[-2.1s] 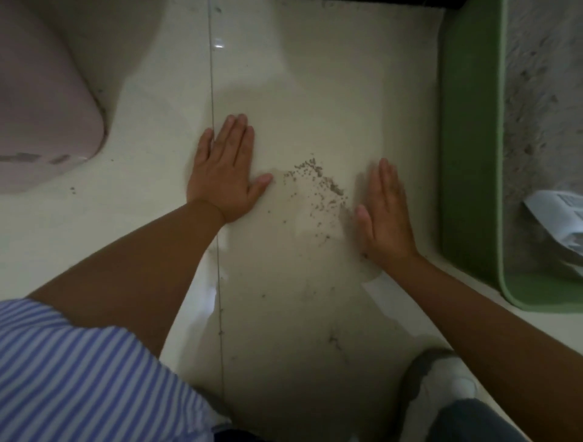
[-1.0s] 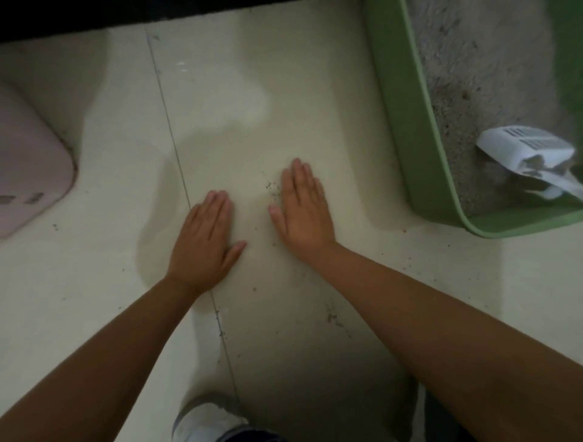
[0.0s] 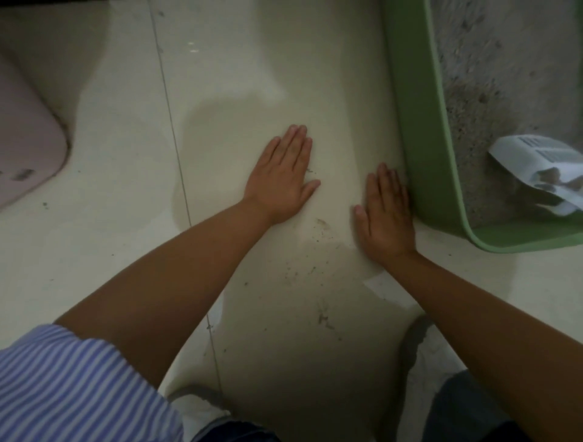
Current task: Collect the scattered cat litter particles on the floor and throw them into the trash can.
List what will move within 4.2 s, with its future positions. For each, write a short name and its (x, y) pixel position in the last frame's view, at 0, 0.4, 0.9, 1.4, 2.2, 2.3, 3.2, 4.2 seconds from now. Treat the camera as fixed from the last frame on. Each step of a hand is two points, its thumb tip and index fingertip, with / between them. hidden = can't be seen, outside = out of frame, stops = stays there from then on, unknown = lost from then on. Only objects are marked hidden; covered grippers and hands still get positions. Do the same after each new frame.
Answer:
gray cat litter particles: (293, 179) (290, 181) (286, 184) (284, 191) (274, 189) (276, 191) (297, 197) hidden
left hand: (316, 173)/(306, 127) (307, 204)/(305, 190) (176, 216)/(148, 191) (245, 209)/(218, 171) (212, 224)/(196, 205) (212, 222)/(196, 201) (290, 198)/(290, 173) (265, 220)/(273, 222)
right hand: (357, 206)/(370, 171) (359, 205)/(370, 169) (273, 185)/(281, 146) (301, 189)/(313, 154) (282, 219)/(284, 201) (285, 215)/(287, 203) (356, 224)/(349, 194) (361, 225)/(353, 191)

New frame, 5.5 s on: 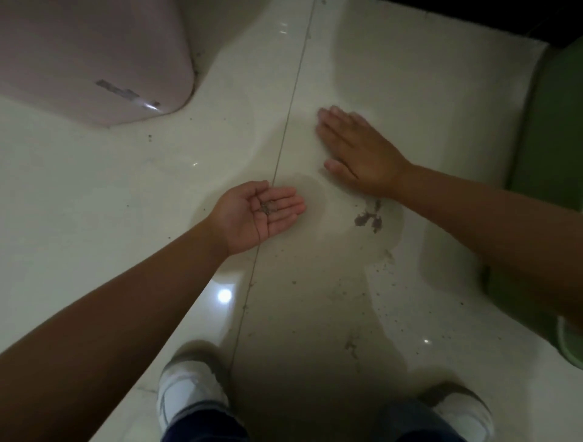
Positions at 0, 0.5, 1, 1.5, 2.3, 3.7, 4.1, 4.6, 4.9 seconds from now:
gray cat litter particles: (267, 209) (276, 214) (276, 220) (291, 215) (298, 207) (278, 165) (354, 4) hidden hidden
left hand: (273, 186)/(302, 199) (279, 184)/(308, 204) (277, 194)/(303, 215) (297, 191)/(314, 215) (294, 178)/(324, 205) (269, 136)/(306, 153) outside unknown
right hand: (314, 156)/(324, 131) (363, 236)/(361, 201) (353, 234)/(361, 210) (382, 265)/(375, 198) (367, 231)/(374, 237) (374, 205)/(371, 199) outside unknown

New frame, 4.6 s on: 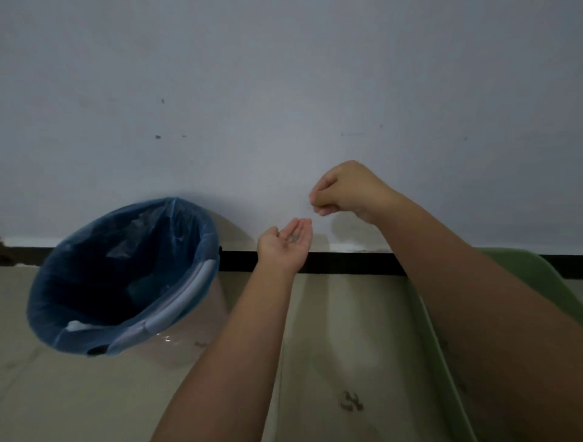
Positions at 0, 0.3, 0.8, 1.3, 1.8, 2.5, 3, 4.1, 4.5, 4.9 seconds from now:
gray cat litter particles: (292, 239) (289, 258) (282, 337) (280, 402) (295, 410) (296, 411) (315, 414) (310, 416) (305, 412) (313, 411)
left hand: (278, 225)/(304, 219) (282, 244)/(298, 239) (282, 320)/(300, 324) (280, 385)/(298, 395) (297, 392)/(314, 408) (295, 391)/(315, 406) (319, 396)/(333, 411) (317, 399)/(329, 419) (308, 393)/(324, 411) (315, 395)/(330, 411)
right hand: (311, 202)/(313, 204) (351, 229)/(352, 239) (334, 380)/(330, 360) (360, 411)/(364, 406) (365, 426)/(365, 419) (361, 387)/(360, 387) (368, 375)/(363, 374) (367, 414)/(367, 415) (364, 416)/(369, 423) (346, 397)/(340, 385)

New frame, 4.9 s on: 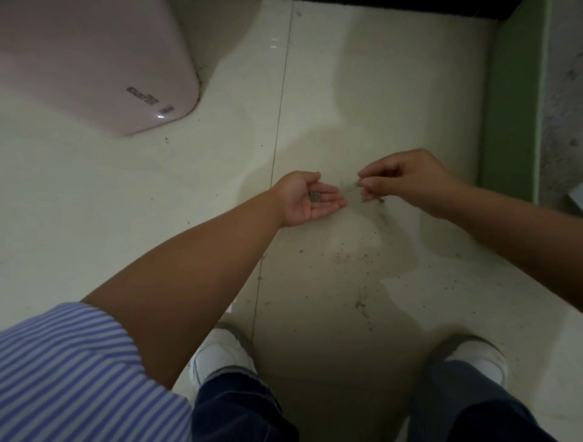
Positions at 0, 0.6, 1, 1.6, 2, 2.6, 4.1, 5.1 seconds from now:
gray cat litter particles: (315, 196) (275, 185) (263, 184) (235, 178) (248, 175) (253, 185) (311, 198) (308, 198)
left hand: (319, 179)/(338, 196) (283, 175)/(289, 184) (272, 168)/(272, 178) (239, 161)/(244, 169) (252, 158)/(256, 166) (257, 167)/(279, 177) (305, 170)/(339, 198) (301, 174)/(331, 199)
right hand: (363, 183)/(356, 170) (330, 220)/(335, 206) (344, 199)/(358, 186) (284, 179)/(285, 136) (341, 168)/(356, 158) (328, 194)/(323, 175) (382, 207)/(374, 189) (334, 187)/(326, 186)

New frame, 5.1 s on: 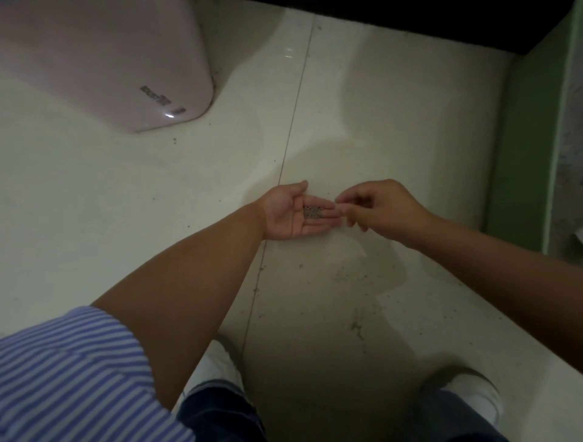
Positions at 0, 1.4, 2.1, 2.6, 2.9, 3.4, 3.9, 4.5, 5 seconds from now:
right hand: (341, 205)/(333, 203) (400, 238)/(390, 231) (357, 198)/(350, 184) (376, 228)/(378, 221) (382, 215)/(388, 221) (355, 198)/(348, 196) (371, 225)/(373, 227) (398, 237)/(396, 234) (386, 218)/(396, 229)

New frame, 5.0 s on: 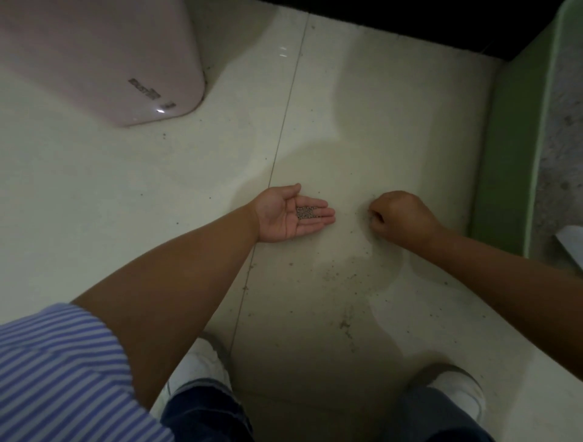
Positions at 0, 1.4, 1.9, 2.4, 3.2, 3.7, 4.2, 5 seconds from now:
right hand: (376, 218)/(385, 229) (397, 234)/(391, 228) (397, 247)/(394, 234) (374, 203)/(368, 201) (390, 213)/(394, 202) (392, 240)/(390, 237) (394, 241)/(385, 230) (372, 213)/(367, 215)

